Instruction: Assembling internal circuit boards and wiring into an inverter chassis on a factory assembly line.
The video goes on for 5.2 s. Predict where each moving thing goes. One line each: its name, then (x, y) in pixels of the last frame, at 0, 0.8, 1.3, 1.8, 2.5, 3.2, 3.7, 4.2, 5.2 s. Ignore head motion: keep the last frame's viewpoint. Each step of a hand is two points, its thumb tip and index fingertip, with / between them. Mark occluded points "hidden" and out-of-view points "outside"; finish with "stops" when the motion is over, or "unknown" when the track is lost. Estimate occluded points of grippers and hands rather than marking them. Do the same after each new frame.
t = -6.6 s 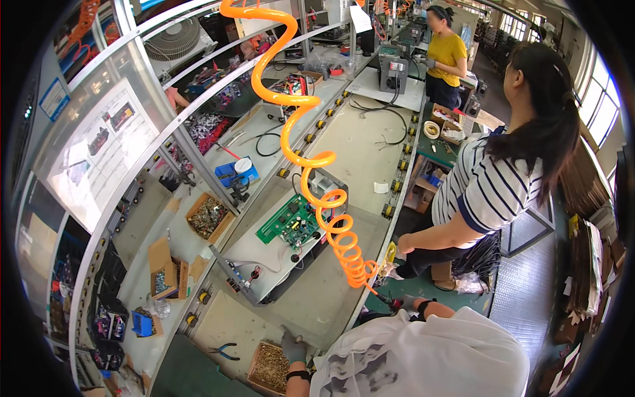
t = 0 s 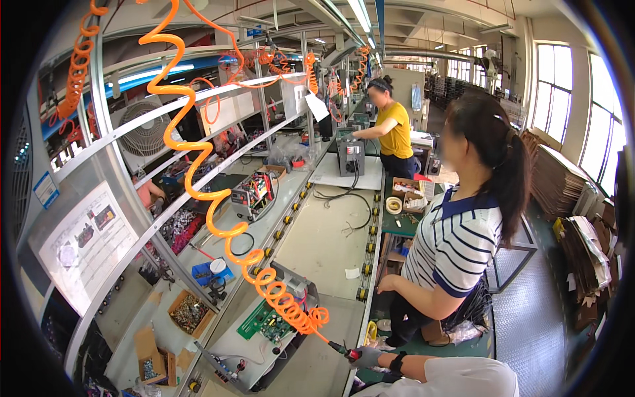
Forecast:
red and black pneumatic screwdriver: (353, 354) (371, 371) (377, 373) (381, 375) (384, 376) (380, 256) (357, 373) (372, 372) (377, 376)
inverter chassis with green circuit board: (260, 335) (282, 298) (294, 276) (309, 233) stops
flat grey conveyor pallet: (293, 363) (303, 330) (314, 291) (318, 275) stops
right hand: (351, 367)/(351, 361) (374, 380)/(373, 374) (380, 383)/(379, 375) (383, 385)/(381, 376) (385, 386)/(384, 380) (369, 266)/(373, 265) (361, 384)/(358, 375) (377, 385)/(371, 373) (378, 386)/(375, 374)

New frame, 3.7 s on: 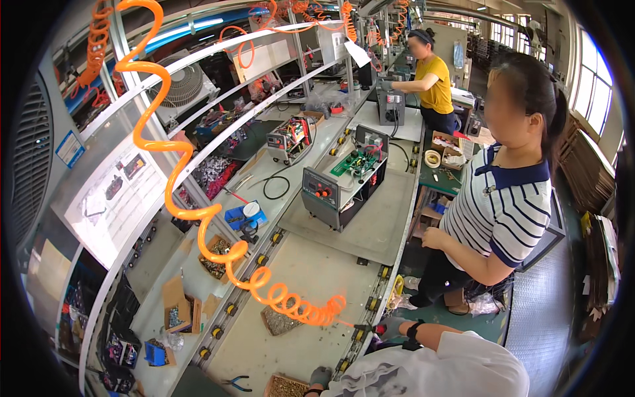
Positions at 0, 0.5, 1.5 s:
red and black pneumatic screwdriver: (379, 330) (393, 331) (397, 335)
right hand: (381, 342)/(380, 332) (396, 345)/(392, 332) (397, 346)/(395, 333)

